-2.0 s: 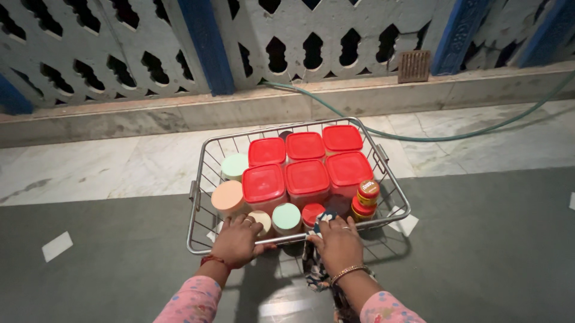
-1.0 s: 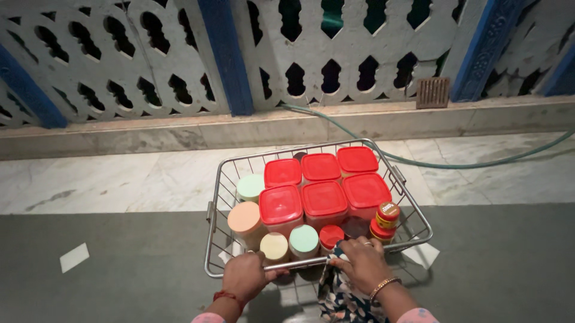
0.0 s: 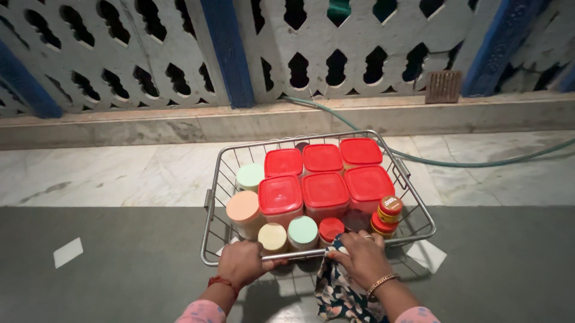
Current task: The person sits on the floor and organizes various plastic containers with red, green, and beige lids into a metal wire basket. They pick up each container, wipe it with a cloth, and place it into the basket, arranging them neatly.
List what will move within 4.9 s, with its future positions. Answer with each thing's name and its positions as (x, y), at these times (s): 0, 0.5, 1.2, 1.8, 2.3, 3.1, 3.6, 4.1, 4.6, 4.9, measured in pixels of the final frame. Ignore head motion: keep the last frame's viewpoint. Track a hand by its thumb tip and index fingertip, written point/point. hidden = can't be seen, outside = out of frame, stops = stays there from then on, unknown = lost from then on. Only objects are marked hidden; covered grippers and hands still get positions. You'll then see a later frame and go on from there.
metal wire basket: (314, 197) (311, 188) (309, 189) (306, 190) (306, 190) (306, 190) (310, 203) (314, 210) stops
dark floral cloth: (341, 287) (335, 281) (332, 284) (325, 281) (307, 272) (308, 279) (313, 288) (320, 297) (318, 298) (316, 304)
jar with cream lid: (272, 240) (272, 240) (272, 240) (256, 227) (253, 223) (236, 220) (230, 234) (252, 257) (257, 264) (255, 265)
clear jar with mint green lid: (303, 234) (303, 234) (303, 234) (303, 234) (303, 234) (303, 234) (303, 234) (303, 234) (303, 234) (297, 252)
left hand: (283, 265)/(256, 258) (279, 251)/(257, 246) (281, 214)/(268, 208) (269, 234)/(248, 215) (264, 221)/(242, 215) (250, 220)/(221, 211) (242, 235)/(211, 224) (260, 264)/(237, 244) (263, 276)/(246, 248) (261, 273)/(244, 249)
right hand: (329, 253)/(341, 244) (320, 242)/(334, 237) (319, 240)/(331, 236) (318, 231)/(327, 231) (294, 232)/(301, 225) (292, 239)/(298, 239) (298, 261)/(312, 262) (306, 266)/(314, 252) (304, 267)/(318, 239) (297, 268)/(315, 238)

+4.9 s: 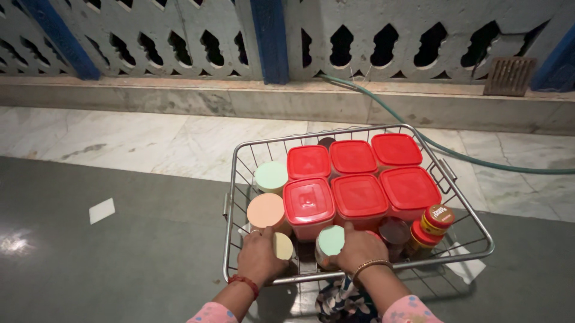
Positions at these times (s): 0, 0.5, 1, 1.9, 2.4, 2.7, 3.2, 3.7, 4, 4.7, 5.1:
dark floral cloth: (344, 302) (343, 302) (348, 299) (341, 296) (329, 294) (323, 290) (314, 278) (313, 278) (314, 280) (314, 282) (314, 288)
jar with cream lid: (282, 251) (281, 252) hidden hidden (265, 241) stops
clear jar with mint green lid: (332, 246) (331, 246) (326, 242) (298, 228) (267, 179) (265, 173) (264, 151) (270, 150) (271, 147) (267, 153) (267, 153)
left hand: (287, 260)/(271, 233) (289, 258)/(268, 235) (307, 265)/(304, 228) (305, 249)/(288, 212) (279, 197)/(251, 172) (277, 190)/(250, 167) (277, 166)/(251, 150) (277, 164)/(254, 144) (276, 165)/(253, 144) (295, 206)/(283, 188) (286, 223)/(281, 220)
right hand: (327, 261)/(348, 231) (326, 257)/(344, 229) (321, 256)/(339, 221) (305, 255)/(323, 211) (291, 240)/(309, 203) (286, 238)/(297, 199) (281, 224)/(287, 192) (286, 216)/(293, 200) (290, 213)/(296, 196) (300, 214)/(296, 196) (287, 224)/(286, 214)

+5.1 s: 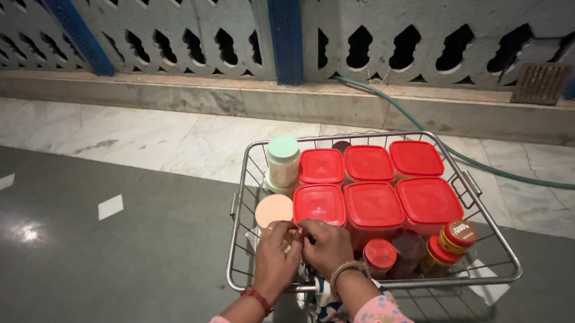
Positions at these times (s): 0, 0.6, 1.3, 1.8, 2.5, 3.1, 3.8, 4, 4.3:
jar with cream lid: (278, 253) (277, 252) (281, 250) (282, 251) (260, 228) (268, 196) (271, 191) stops
left hand: (300, 233)/(295, 229) (281, 243)/(265, 234) (292, 260)/(268, 239) (292, 260)/(268, 234) (271, 237)/(242, 210) (280, 204)/(254, 177) (285, 203)/(254, 178) (281, 213)/(257, 191) (280, 219)/(254, 195)
right hand: (301, 234)/(300, 223) (288, 247)/(298, 246) (291, 249)/(295, 245) (293, 251)/(295, 246) (286, 252)/(286, 241) (292, 243)/(291, 215) (294, 244)/(292, 208) stops

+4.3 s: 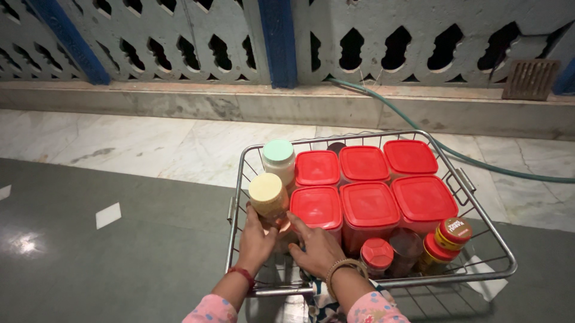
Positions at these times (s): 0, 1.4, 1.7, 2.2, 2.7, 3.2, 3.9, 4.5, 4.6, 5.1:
metal wire basket: (362, 212) (351, 206) (344, 215) stops
dark floral cloth: (323, 303) (334, 295) (319, 303) (337, 303) (342, 311) (337, 312) (323, 308) stops
jar with cream lid: (268, 196) (267, 178) stops
small clear jar with red lid: (376, 257) (376, 257) (376, 257) (376, 257) (367, 261) (343, 256) (268, 238) (261, 235) stops
left hand: (278, 222)/(252, 199) (284, 230)/(278, 234) (271, 225)/(262, 237) (341, 258)/(326, 250) (363, 269)/(338, 257) (349, 266)/(324, 255) (280, 242)/(260, 230) (260, 235)/(255, 223) (262, 237)/(255, 221) (268, 232)/(257, 216)
right hand: (292, 248)/(291, 211) (348, 249)/(361, 254) (344, 268)/(357, 275) (353, 285)/(359, 285) (361, 296)/(360, 283) (352, 287)/(358, 284) (346, 279)/(352, 279) stops

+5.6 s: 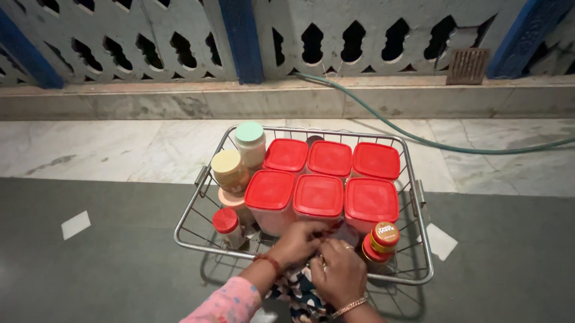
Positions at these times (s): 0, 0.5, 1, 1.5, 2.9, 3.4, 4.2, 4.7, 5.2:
dark floral cloth: (296, 291) (305, 294) (302, 290) (302, 290) (265, 283) (263, 284) (270, 291) (266, 283) (336, 298)
clear jar with dark brown lid: (344, 235) (344, 232) (342, 232) hidden (252, 229) (248, 229) (249, 229) (247, 225) (250, 232)
left hand: (324, 241)/(332, 230) (342, 243)/(348, 235) (340, 237)/(337, 234) (341, 246)/(351, 231) (258, 241)/(244, 210) (258, 238)/(240, 218) (250, 235)/(233, 220) (260, 221)/(244, 223) (344, 258)/(339, 245)
right hand: (316, 255)/(320, 247) (322, 252)/(325, 253) (321, 251)/(324, 250) (321, 252)/(324, 251) (258, 262)/(266, 252) (260, 262)/(262, 229) (255, 267)/(260, 256) (264, 252)/(277, 251) (349, 253)/(355, 262)

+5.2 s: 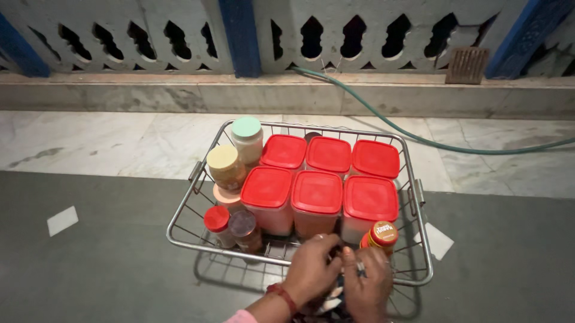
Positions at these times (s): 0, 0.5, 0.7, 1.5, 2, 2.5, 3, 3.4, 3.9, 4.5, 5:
dark floral cloth: (332, 298) (350, 299) stops
yellow-label jar with red lid: (372, 247) (367, 245) (366, 243) hidden hidden (364, 233) (355, 239) (326, 238) (300, 236) (272, 231) (268, 231)
small yellow jar with brown-labelled red lid: (383, 236) (379, 235) (378, 234) (379, 236) (379, 234) (378, 233) (375, 234) (371, 237) (336, 233) (294, 230) (283, 227)
left hand: (341, 256)/(335, 244) (368, 248)/(350, 231) (368, 247)/(358, 236) (365, 242)/(360, 238) (366, 242)/(358, 241) (367, 241)/(355, 242) (364, 246)/(346, 238) (334, 251)/(318, 229) (308, 250)/(292, 230) (276, 236)/(263, 222) (274, 236)/(258, 218)
right hand: (346, 251)/(351, 261) (364, 248)/(410, 221) (362, 244)/(402, 221) (367, 241)/(393, 229) (366, 239)/(396, 230) (364, 237)/(395, 228) (361, 237)/(391, 230) (355, 243)/(382, 229) (322, 241)/(344, 225) (286, 242)/(302, 219) (273, 236)/(292, 214)

